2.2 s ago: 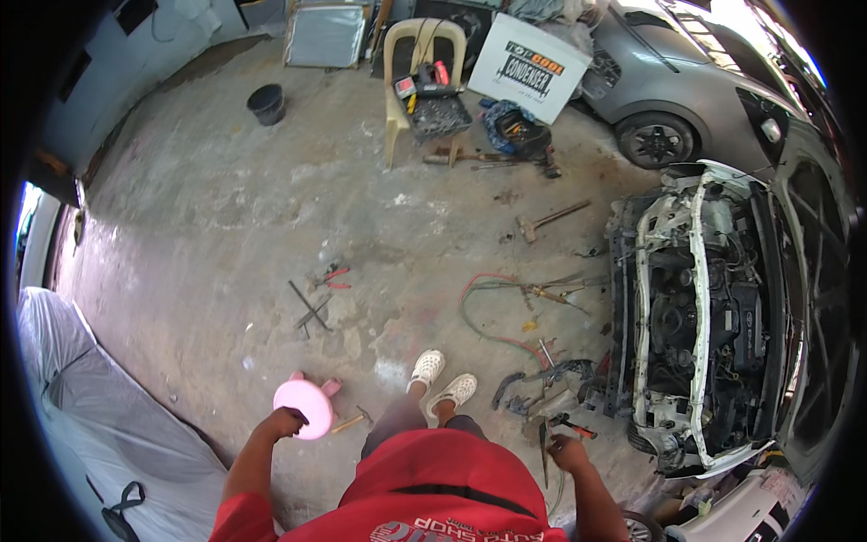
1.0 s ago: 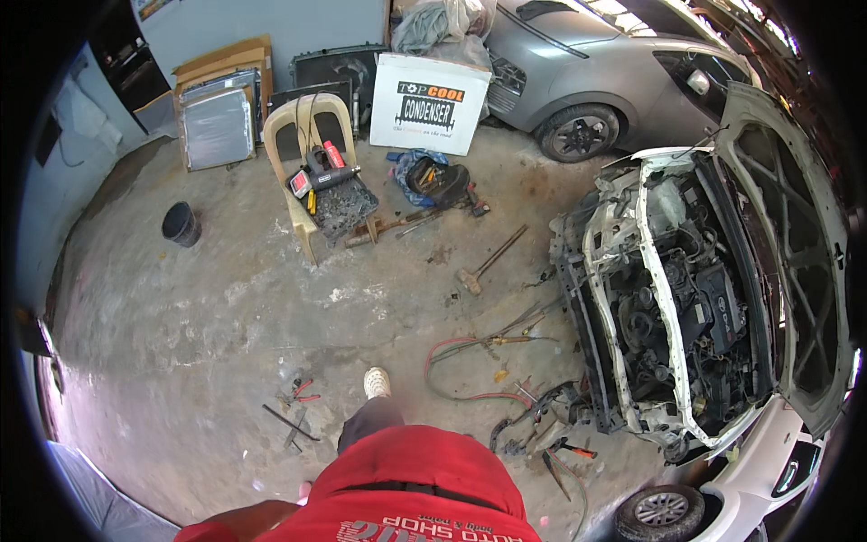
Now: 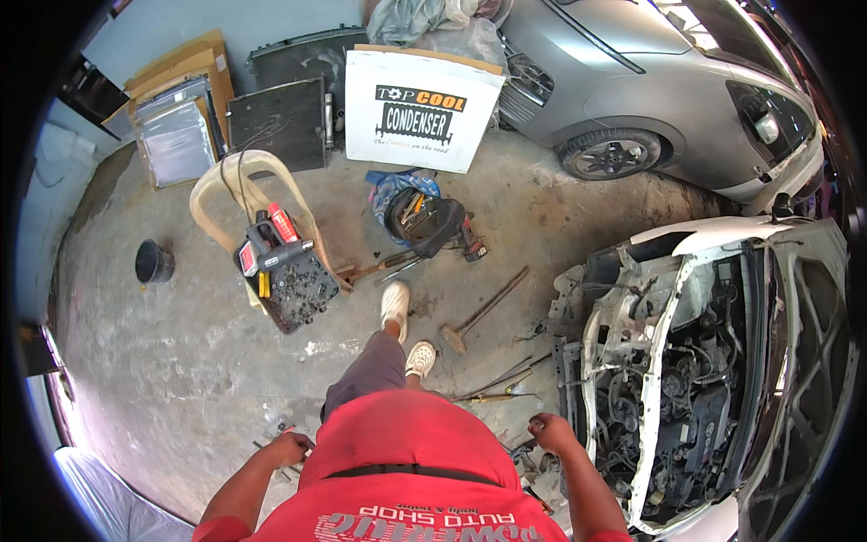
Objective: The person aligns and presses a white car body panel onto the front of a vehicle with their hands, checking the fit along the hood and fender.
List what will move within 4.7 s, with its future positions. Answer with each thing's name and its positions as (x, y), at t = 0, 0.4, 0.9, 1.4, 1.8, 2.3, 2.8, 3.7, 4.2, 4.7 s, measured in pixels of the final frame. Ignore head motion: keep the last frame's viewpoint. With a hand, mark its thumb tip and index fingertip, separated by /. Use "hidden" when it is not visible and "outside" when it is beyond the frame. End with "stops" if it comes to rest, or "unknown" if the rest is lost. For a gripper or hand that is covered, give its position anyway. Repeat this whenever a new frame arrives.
left hand: (305, 451)/(314, 451) (317, 325)/(326, 328) (311, 319)/(317, 321) (327, 300)/(322, 301) (328, 317)/(320, 316) (333, 275)/(332, 277) (335, 221)/(342, 224) (546, 159)/(550, 165) (685, 190)/(689, 198) (702, 195)/(703, 204)
right hand: (530, 427)/(532, 421) (506, 406)/(508, 403) (519, 372)/(522, 371) (534, 348)/(537, 348) (540, 346)/(541, 347) (527, 358)/(528, 358) (528, 366)/(529, 368) (605, 311)/(603, 315) (683, 215)/(673, 202) (680, 243)/(671, 232)

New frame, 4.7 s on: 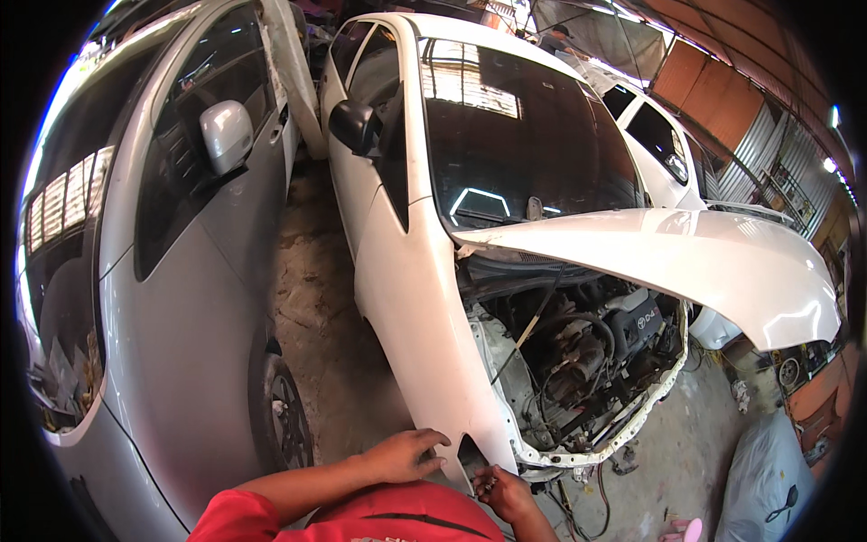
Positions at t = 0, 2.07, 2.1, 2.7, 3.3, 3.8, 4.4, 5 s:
white car fender panel: (428, 339) (432, 362) (432, 361) (434, 358) (424, 350) (433, 367) (431, 372) (428, 383)
left hand: (445, 464)/(446, 446) (469, 302)/(474, 296) (467, 299)/(472, 294) (452, 334)/(468, 317) (440, 386)/(460, 358) (447, 424)/(483, 407) (461, 444)/(500, 409) (468, 445)/(508, 428)
right hand: (497, 467)/(477, 475) (519, 444)/(526, 438) (517, 446)/(524, 440) (525, 483)/(529, 479) (474, 502)/(471, 499) (501, 479)/(486, 480) stops

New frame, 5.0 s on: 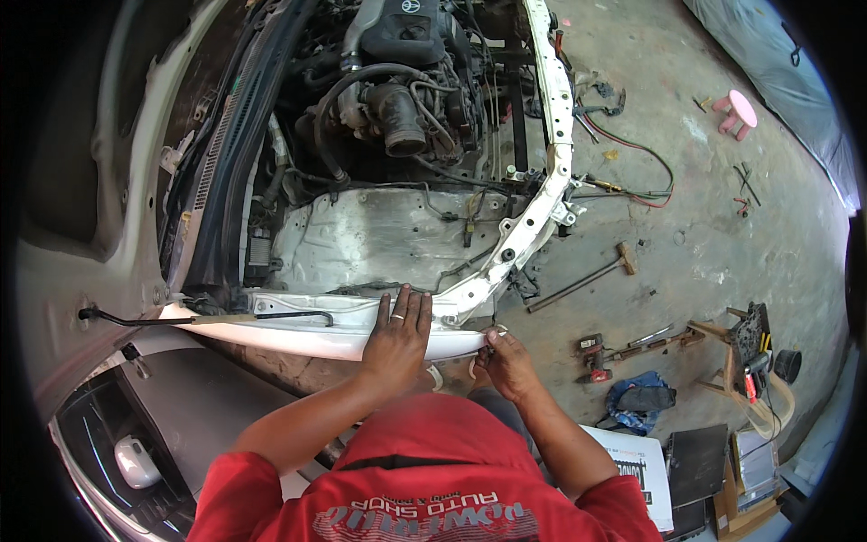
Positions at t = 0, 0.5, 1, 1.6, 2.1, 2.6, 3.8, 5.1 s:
white car fender panel: (341, 343) (336, 343) (318, 341) (303, 345) (303, 339) (309, 342) (300, 343) (312, 334)
left hand: (421, 352)/(424, 295) (425, 357)/(428, 297) (426, 353)/(432, 292) (281, 318)/(269, 298) (294, 296)/(288, 287) (294, 291)/(289, 284) (309, 286)/(300, 281) (311, 285)/(300, 280)
right hand: (492, 331)/(484, 340) (468, 340)/(465, 347) (473, 333)/(472, 346) (404, 329)/(428, 296) (363, 305)/(395, 294) (372, 297)/(397, 294) (389, 283)/(409, 281) (385, 282)/(410, 279)

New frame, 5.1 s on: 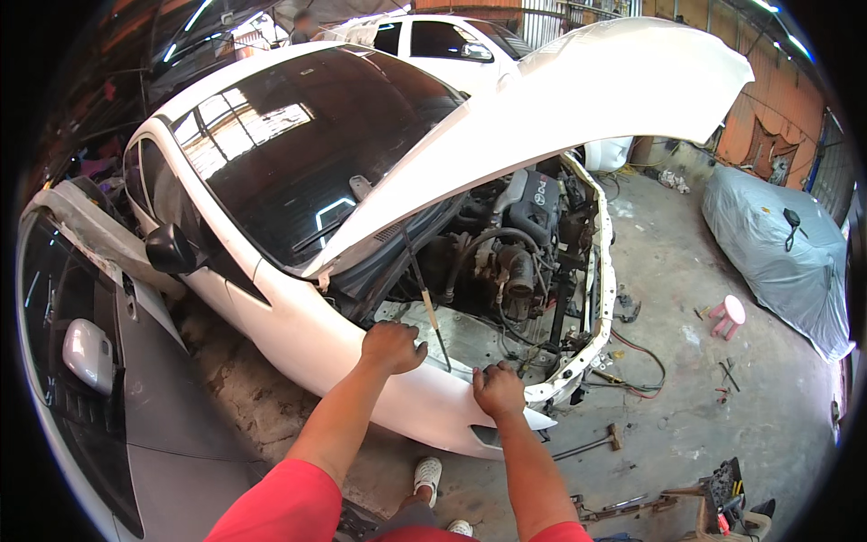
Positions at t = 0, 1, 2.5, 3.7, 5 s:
left hand: (424, 347)/(409, 342) (434, 347)/(418, 343) (399, 324)/(388, 321) (410, 342)/(399, 335) (417, 345)/(404, 339)
right hand: (477, 370)/(489, 378) (488, 371)/(498, 377) (459, 362)/(467, 368) (466, 369)/(476, 376) (471, 370)/(481, 378)

